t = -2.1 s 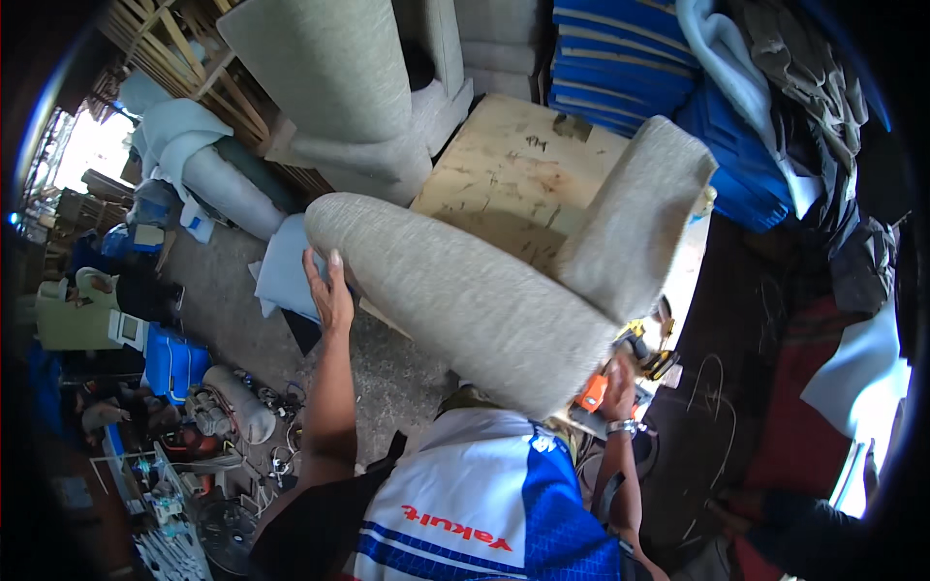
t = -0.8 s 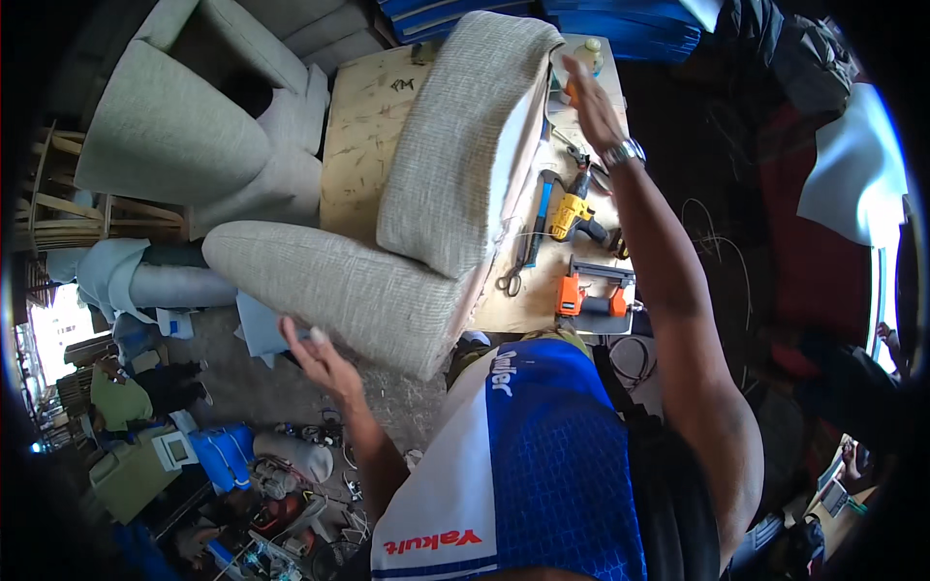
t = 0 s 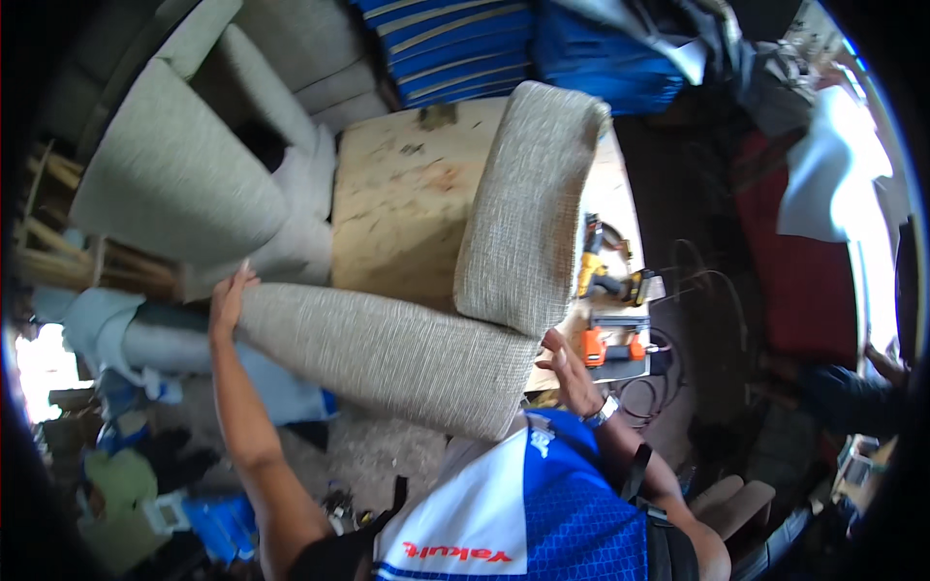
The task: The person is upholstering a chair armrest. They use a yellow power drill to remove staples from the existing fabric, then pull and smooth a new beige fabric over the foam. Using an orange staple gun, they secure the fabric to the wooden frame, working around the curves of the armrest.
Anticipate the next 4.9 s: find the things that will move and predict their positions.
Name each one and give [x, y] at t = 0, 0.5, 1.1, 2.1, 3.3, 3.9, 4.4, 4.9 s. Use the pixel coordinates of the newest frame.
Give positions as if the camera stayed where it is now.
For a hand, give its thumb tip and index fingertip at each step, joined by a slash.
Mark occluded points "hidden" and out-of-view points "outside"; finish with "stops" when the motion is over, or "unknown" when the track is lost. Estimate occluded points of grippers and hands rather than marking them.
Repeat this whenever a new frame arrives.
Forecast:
beige upholstered L-shaped chair section: [477, 305] [489, 324] [484, 305] [462, 289] [465, 258] [479, 306] [477, 317] [486, 336]
left hand: [234, 267]/[244, 276] [306, 370]/[304, 360] [432, 354]/[470, 330] [470, 227]/[481, 160] [481, 355]/[524, 307] [521, 108]/[527, 80] [224, 379]/[218, 368] [264, 428]/[252, 428]
right hand: [551, 358]/[544, 330] [564, 329]/[567, 299] [546, 389]/[585, 341] [577, 306]/[616, 257] [560, 153]/[574, 174] [554, 141]/[563, 150] [520, 58]/[528, 49] [511, 56]/[486, 86]

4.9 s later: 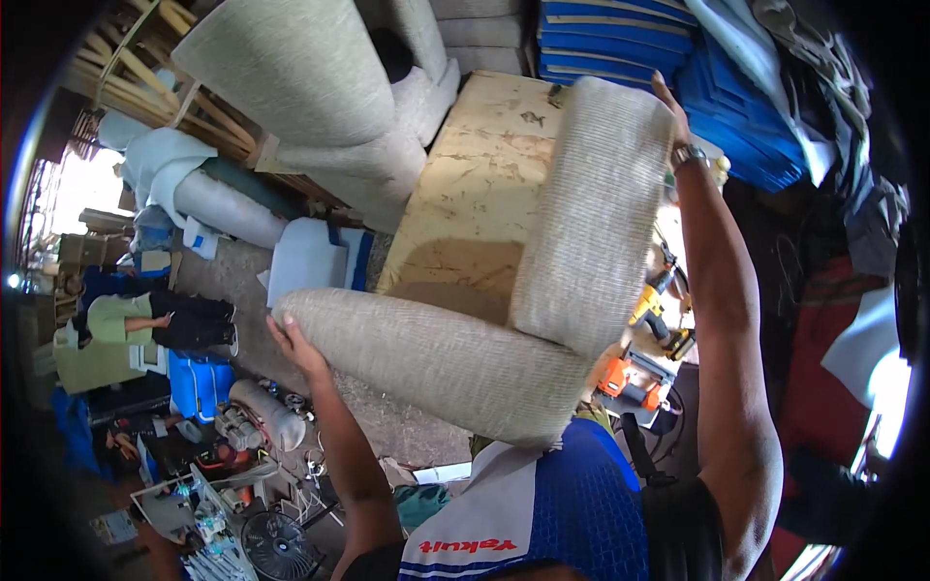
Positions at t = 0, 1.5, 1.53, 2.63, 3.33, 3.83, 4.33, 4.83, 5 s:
beige upholstered L-shaped chair section: [530, 320] [468, 376] [463, 370] [432, 206] [456, 231] [435, 242] [440, 234] [445, 234] [423, 246]
left hand: [283, 320]/[270, 315] [372, 62]/[379, 66] [378, 59]/[384, 64] [348, 119]/[393, 117] [373, 295]/[378, 277] [399, 310]/[422, 286] [321, 310]/[338, 322] [361, 246]/[356, 256] [364, 235]/[373, 253]
right hand: [654, 72]/[621, 89] [656, 575]/[678, 529] [645, 574]/[669, 529] [511, 461]/[520, 456] [517, 364]/[509, 328] [505, 377]/[494, 325] [503, 328]/[496, 320] [476, 318]/[479, 281] [465, 367]/[473, 294]

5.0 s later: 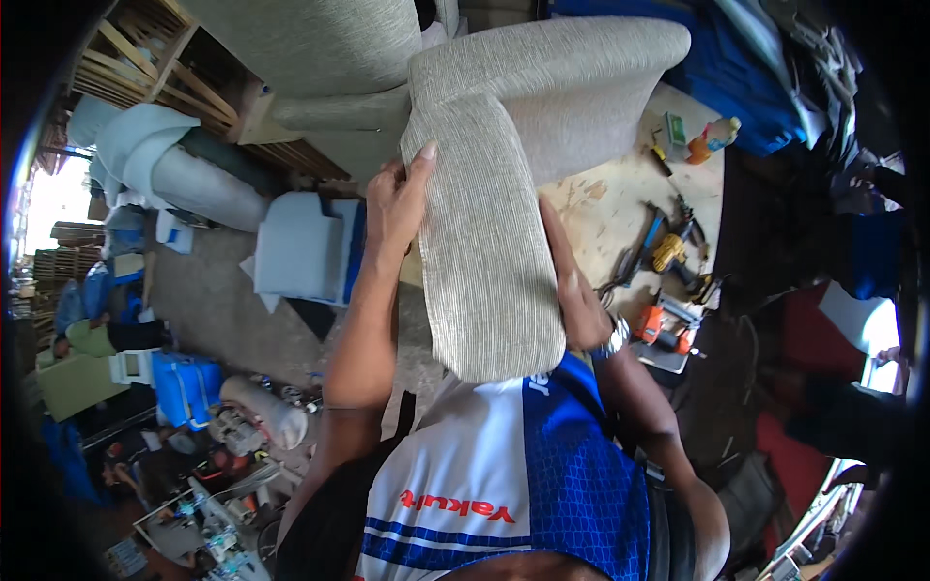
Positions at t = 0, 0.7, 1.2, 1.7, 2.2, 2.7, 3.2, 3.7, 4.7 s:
beige upholstered L-shaped chair section: [509, 153] [490, 145] [493, 146] [498, 151] [489, 139] [488, 141] [489, 169] [498, 157] [502, 181]
left hand: [429, 146]/[424, 177] [410, 162]/[430, 163] [403, 166]/[421, 170] [407, 112]/[402, 152] [391, 118]/[407, 134] [393, 122]/[420, 119] [406, 122]/[406, 111] [421, 259]/[433, 241] [477, 347]/[483, 342]
right hand: [567, 280]/[554, 210] [508, 156]/[515, 105] [426, 301]/[440, 187] [413, 284]/[425, 185] [442, 270]/[454, 161] [419, 192]/[456, 99] [389, 179]/[406, 107] [469, 84]/[470, 48] unknown

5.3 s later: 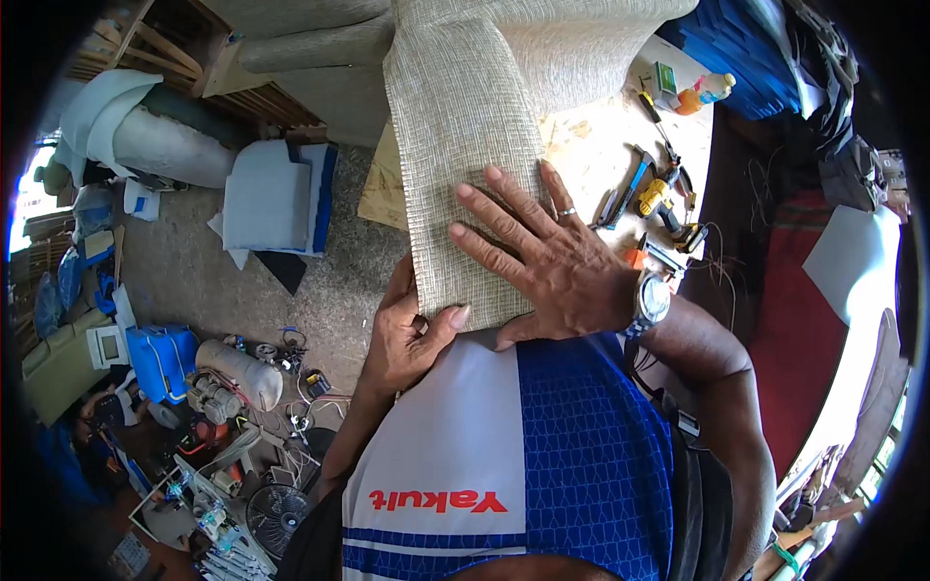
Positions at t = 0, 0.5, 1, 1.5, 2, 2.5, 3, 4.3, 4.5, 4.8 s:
beige upholstered L-shaped chair section: [491, 102] [499, 110] [495, 110] [489, 132] [498, 147] [519, 166] [518, 147] [484, 142] [482, 139] [491, 136]
orange pneumatic staple gun: [651, 257] [651, 257] [651, 257] [651, 257] [651, 257] [651, 257] [641, 270] [729, 359] [622, 374] [580, 355]
left hand: [458, 308]/[458, 271] [442, 296]/[454, 269] [460, 303]/[470, 276] [438, 298]/[459, 326] [442, 279]/[467, 275] [436, 294]/[454, 284] [392, 289]/[399, 259] [503, 268]/[497, 270] [499, 264]/[495, 263] [508, 281]/[501, 277]
right hand: [496, 356]/[456, 233] [415, 96]/[425, 31] [473, 320]/[460, 235] [479, 313]/[460, 230] [489, 305]/[456, 244] [478, 356]/[440, 315] [630, 284]/[637, 266] [665, 445]/[680, 394] [543, 446]/[523, 397] [510, 424]/[498, 374]

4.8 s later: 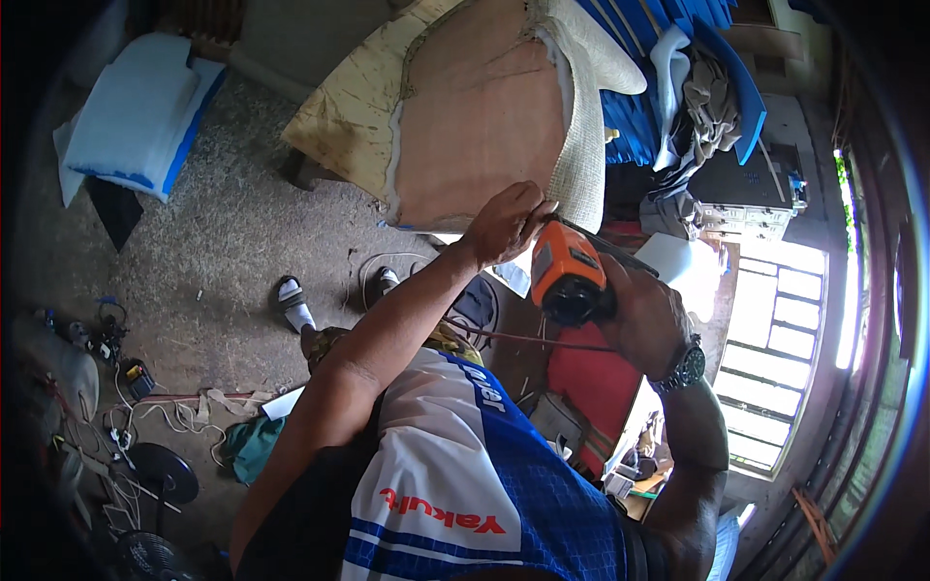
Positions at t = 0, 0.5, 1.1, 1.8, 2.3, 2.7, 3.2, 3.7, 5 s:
beige upholstered L-shaped chair section: [516, 109] [525, 110] [624, 111] [476, 82] [484, 75] [507, 83] [530, 97] [535, 118] [490, 118]
orange pneumatic staple gun: [584, 273] [557, 259] [495, 342] [492, 308] [536, 306] [554, 271] [583, 235] [507, 287] hidden
left hand: [550, 211]/[537, 209] [521, 208]/[523, 209] [650, 5]/[621, 18] outside outside outside [494, 6]/outside [528, 32]/[539, 14] [610, 142]/[585, 166]
right hand: [599, 303]/[601, 260] [580, 289]/[587, 264] [494, 360]/[493, 351] [479, 336]/[476, 309] [518, 301]/[516, 301] [522, 270]/[552, 266] [573, 222]/[572, 236] [491, 291]/[503, 291] [607, 253]/[588, 219]

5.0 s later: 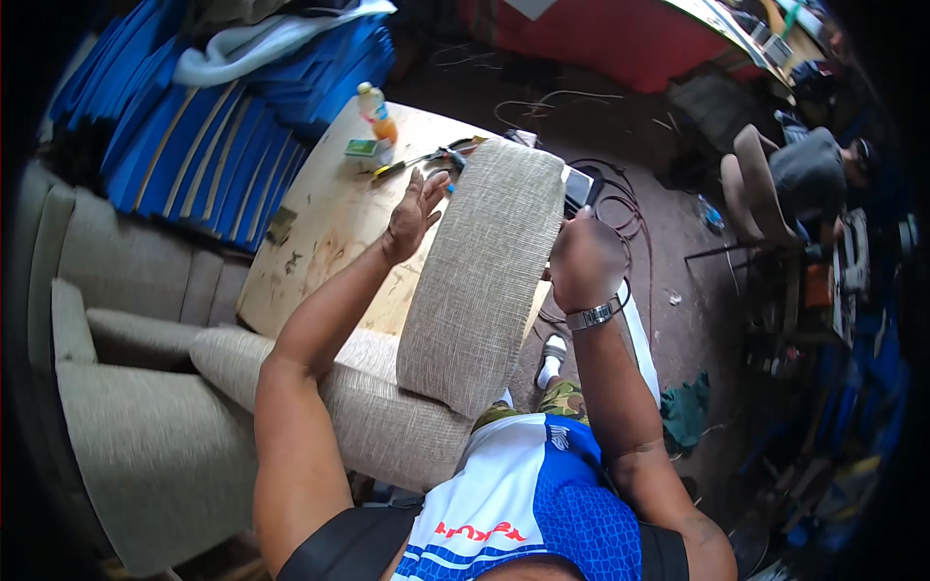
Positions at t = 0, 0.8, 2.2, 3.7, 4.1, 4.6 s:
beige upholstered L-shaped chair section: [429, 334] [445, 346] [431, 335] [481, 310] [460, 309] [454, 312]
left hand: [410, 170]/[446, 176] [530, 239]/[500, 172] [539, 199]/[538, 152] [513, 171]/[502, 151] [485, 135]/[486, 139] [538, 220]/[541, 176]
right hand: [589, 207]/[541, 224] [574, 189]/[552, 210] [572, 195]/[550, 201] [529, 196]/[515, 221] [535, 198]/[523, 224] [538, 204]/[532, 230]

